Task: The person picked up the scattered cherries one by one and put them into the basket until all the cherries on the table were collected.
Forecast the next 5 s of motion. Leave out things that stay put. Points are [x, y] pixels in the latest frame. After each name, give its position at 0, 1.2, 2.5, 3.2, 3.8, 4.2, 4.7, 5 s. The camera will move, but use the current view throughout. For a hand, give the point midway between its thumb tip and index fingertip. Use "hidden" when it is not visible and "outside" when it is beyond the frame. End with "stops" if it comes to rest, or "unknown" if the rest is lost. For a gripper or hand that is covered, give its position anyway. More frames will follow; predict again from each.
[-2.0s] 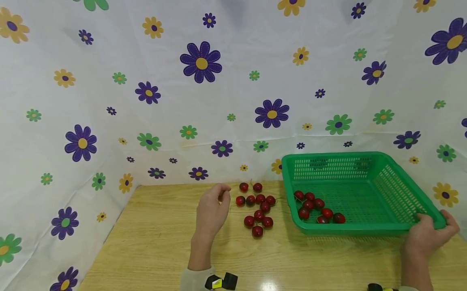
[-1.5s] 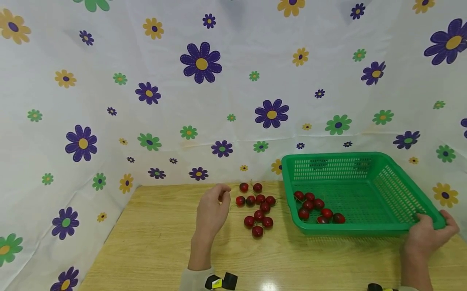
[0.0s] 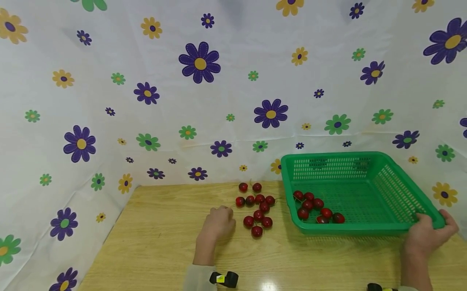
red cherry: [240, 201] [239, 216] [231, 206] [268, 185] [302, 163] [311, 173] [307, 179] [305, 182]
left hand: [226, 215] [223, 205] [214, 202] [245, 182] [276, 154] [287, 163] [289, 171] [288, 177]

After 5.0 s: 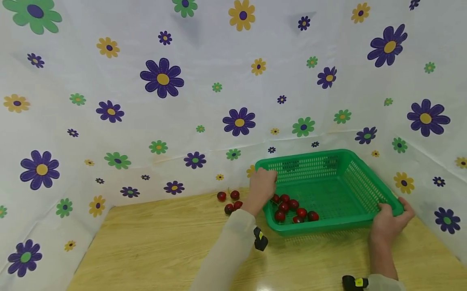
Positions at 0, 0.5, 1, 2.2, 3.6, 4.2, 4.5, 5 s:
left hand: [263, 181] [268, 179] [252, 182] [206, 194] [210, 199] stops

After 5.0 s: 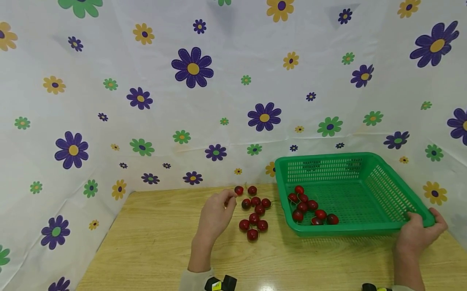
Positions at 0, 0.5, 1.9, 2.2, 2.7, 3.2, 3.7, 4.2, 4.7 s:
left hand: [229, 195] [229, 196] [250, 220] [251, 220] [248, 222] stops

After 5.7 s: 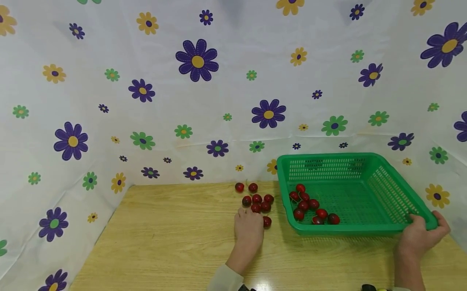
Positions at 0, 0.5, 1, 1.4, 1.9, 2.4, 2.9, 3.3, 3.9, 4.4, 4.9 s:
red cherry: [256, 208] [260, 209] [262, 211] [262, 215] [252, 197] [287, 173] [324, 188] [326, 206] [324, 201] [327, 201] [328, 204]
left hand: [247, 219] [248, 221] [248, 216] [245, 217] [233, 202] [263, 177] [302, 185] [305, 195] [307, 201] [314, 193] [317, 189]

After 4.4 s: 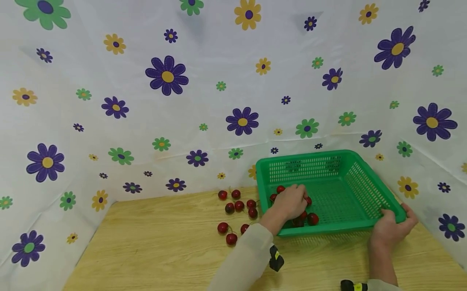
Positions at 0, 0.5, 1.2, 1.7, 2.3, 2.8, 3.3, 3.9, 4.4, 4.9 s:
left hand: [294, 195] [294, 190] [240, 200] [221, 197] [208, 197] [207, 201] [211, 206] [212, 209] [209, 211] [220, 214]

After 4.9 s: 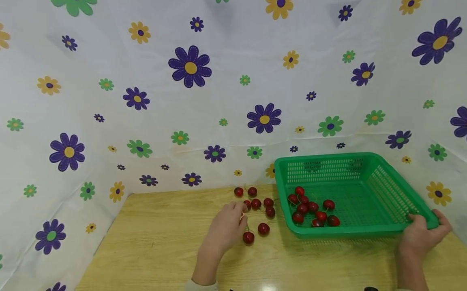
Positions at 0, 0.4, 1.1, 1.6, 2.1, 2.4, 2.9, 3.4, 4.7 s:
red cherry: [248, 238] [248, 238] [248, 238] [253, 240] [254, 240] [259, 238] [245, 227] [253, 223] [319, 188]
left hand: [238, 211] [246, 215] [241, 223] [240, 221] [239, 225] [240, 223] [236, 216] [241, 208] [299, 185]

